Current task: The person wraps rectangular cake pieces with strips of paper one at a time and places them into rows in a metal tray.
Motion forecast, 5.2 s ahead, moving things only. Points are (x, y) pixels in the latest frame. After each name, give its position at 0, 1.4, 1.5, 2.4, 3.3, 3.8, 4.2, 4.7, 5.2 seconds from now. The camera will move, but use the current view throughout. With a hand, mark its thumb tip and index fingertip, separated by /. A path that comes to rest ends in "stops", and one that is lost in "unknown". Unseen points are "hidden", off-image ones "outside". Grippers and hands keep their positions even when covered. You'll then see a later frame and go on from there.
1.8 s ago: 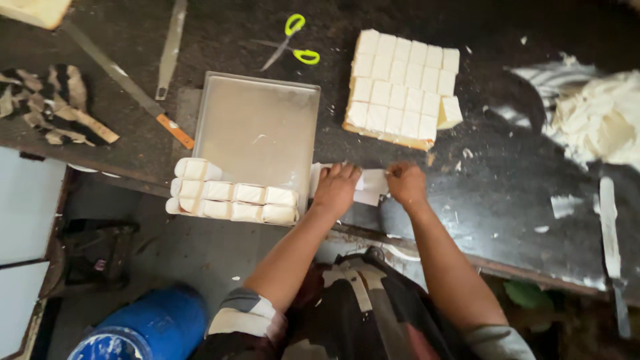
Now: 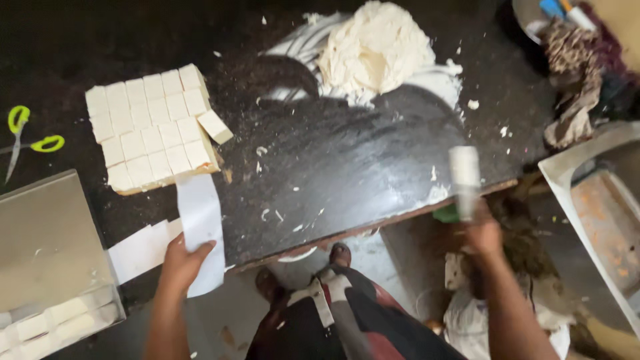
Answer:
long palette knife with dark handle: (466, 198) (480, 109) (452, 112) (449, 175) (394, 201) (343, 196) (276, 222) (252, 230) (360, 182)
white paper strip: (201, 232) (256, 240) (267, 234) (326, 191) (331, 180) (318, 186) (313, 185) (310, 189) (320, 182)
left hand: (212, 244)/(205, 232) (253, 242)/(246, 211) (262, 236)/(258, 208) (325, 196)/(311, 186) (320, 194)/(323, 179) (287, 221)/(289, 214) (272, 230)/(273, 224) (269, 234)/(271, 225) (278, 230)/(279, 221)
right hand: (445, 215)/(439, 222) (462, 145)/(466, 133) (441, 150)/(445, 134) (447, 207)/(438, 195) (412, 231)/(405, 220) (366, 218)/(365, 204) (323, 246)/(321, 225) (306, 251)/(305, 232) (385, 201)/(384, 188)

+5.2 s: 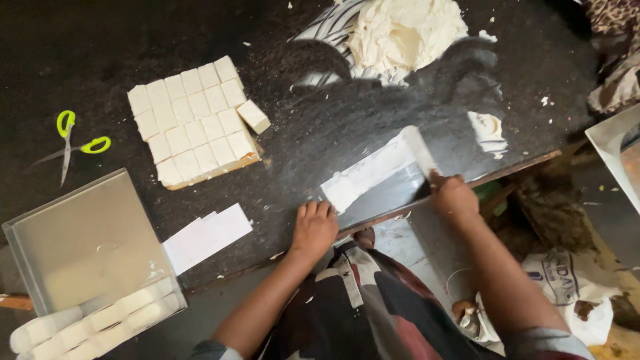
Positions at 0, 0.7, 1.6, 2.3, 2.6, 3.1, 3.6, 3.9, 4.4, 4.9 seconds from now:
long palette knife with dark handle: (428, 168) (459, 153) stops
white paper strip: (370, 170) (362, 173) (362, 173) (362, 173) (362, 173) (362, 173) (363, 173) (354, 179) (360, 174) (352, 183)
rectangular frosted cake piece: (254, 116) (254, 116) (410, 148) (404, 150) (394, 155) (389, 159) (402, 151) (384, 160) (393, 154) (375, 166)
left hand: (331, 220)/(331, 211) (331, 197)/(316, 184) (311, 191)/(298, 179) (312, 191)/(299, 178) (312, 191)/(300, 178) (313, 191)/(301, 178) (313, 191)/(301, 177) (313, 191)/(301, 177) (316, 188)/(302, 176) (321, 187)/(302, 174)
right hand: (433, 187)/(431, 173) (295, 154)/(295, 102) (409, 150)/(435, 114) (408, 147)/(425, 130) (396, 162)/(410, 155) (387, 172)/(409, 142) (400, 158)/(416, 144) (380, 173)/(399, 151) (390, 163)/(406, 146) (368, 181)/(385, 162)

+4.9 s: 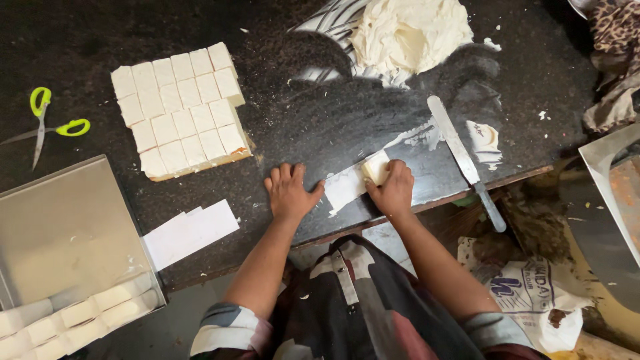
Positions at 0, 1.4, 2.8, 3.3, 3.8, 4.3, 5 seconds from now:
white paper strip: (352, 183) (344, 187) (124, 239) (83, 285) (72, 291) stops
rectangular frosted cake piece: (377, 167) (352, 183) (127, 233) (86, 283) (72, 290) stops
stack of white paper strips: (191, 232) (191, 232) (191, 232) (191, 232) (191, 232) (202, 232) (217, 224)
left hand: (321, 184)/(302, 169) (317, 185)/(300, 171) outside outside outside (150, 258)/(132, 239) (172, 252)/(164, 233)
right hand: (368, 182)/(388, 164) (358, 186)/(365, 174) (116, 263)/(84, 232) (69, 291)/(34, 279) outside (236, 217)/(233, 192) (226, 223)/(232, 212)

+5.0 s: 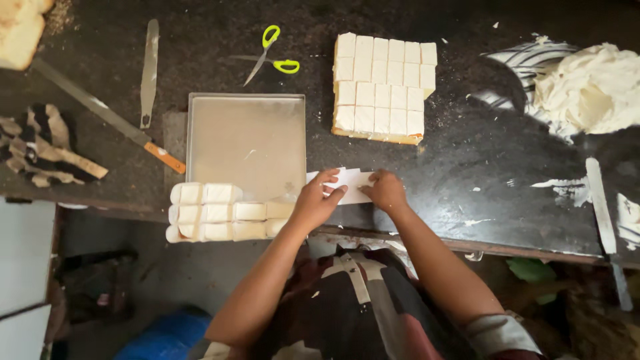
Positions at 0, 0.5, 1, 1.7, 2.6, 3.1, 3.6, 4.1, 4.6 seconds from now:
long palette knife with dark handle: (606, 230) (606, 230) (606, 230) (606, 230) (606, 230) (606, 230) (614, 219) (638, 223) (592, 220)
white paper strip: (354, 184) (349, 182) (345, 180) (369, 179) (439, 184) (491, 200) (482, 198) (484, 200) (484, 185)
stack of white paper strips: (342, 186) (345, 185) (338, 185) (341, 189) (339, 184) (358, 172) stops
left hand: (345, 190)/(337, 172) (343, 191)/(341, 159) (324, 180)/(345, 155) (328, 179)/(339, 172) (326, 184)/(331, 165) (467, 215)/(473, 197) (453, 195)/(445, 179) (440, 198)/(436, 183) (433, 178)/(434, 174)
right hand: (362, 187)/(371, 181) (356, 181)/(360, 181) (356, 177)/(363, 174) (397, 172)/(394, 167) (499, 187)/(498, 183) (532, 206)/(534, 204) (603, 252)/(618, 232) (622, 246)/(637, 222) (583, 240)/(606, 219)

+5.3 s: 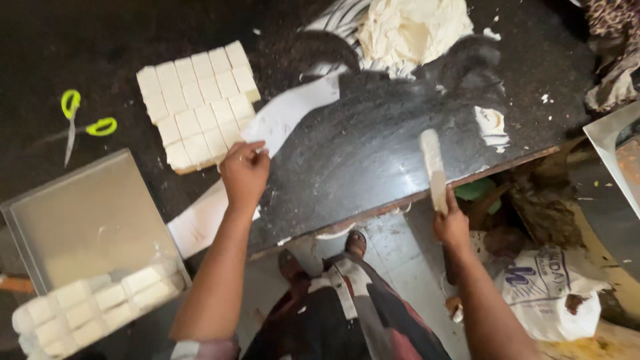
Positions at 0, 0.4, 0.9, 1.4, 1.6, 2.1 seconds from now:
long palette knife with dark handle: (438, 190) (460, 175) (494, 154) (491, 139) (491, 127) (539, 155)
white paper strip: (287, 110) (306, 128) (361, 115) (386, 154) (380, 148) (387, 152)
left hand: (264, 152)/(264, 144) (283, 154)/(278, 129) (336, 144)/(330, 120) (355, 180)/(348, 162) (357, 183)/(346, 168) (359, 182)/(348, 162)
right hand: (425, 216)/(428, 202) (463, 205)/(466, 182) (494, 180)/(502, 155) (495, 174)/(488, 148) (490, 157)/(482, 143) (540, 174)/(530, 166)

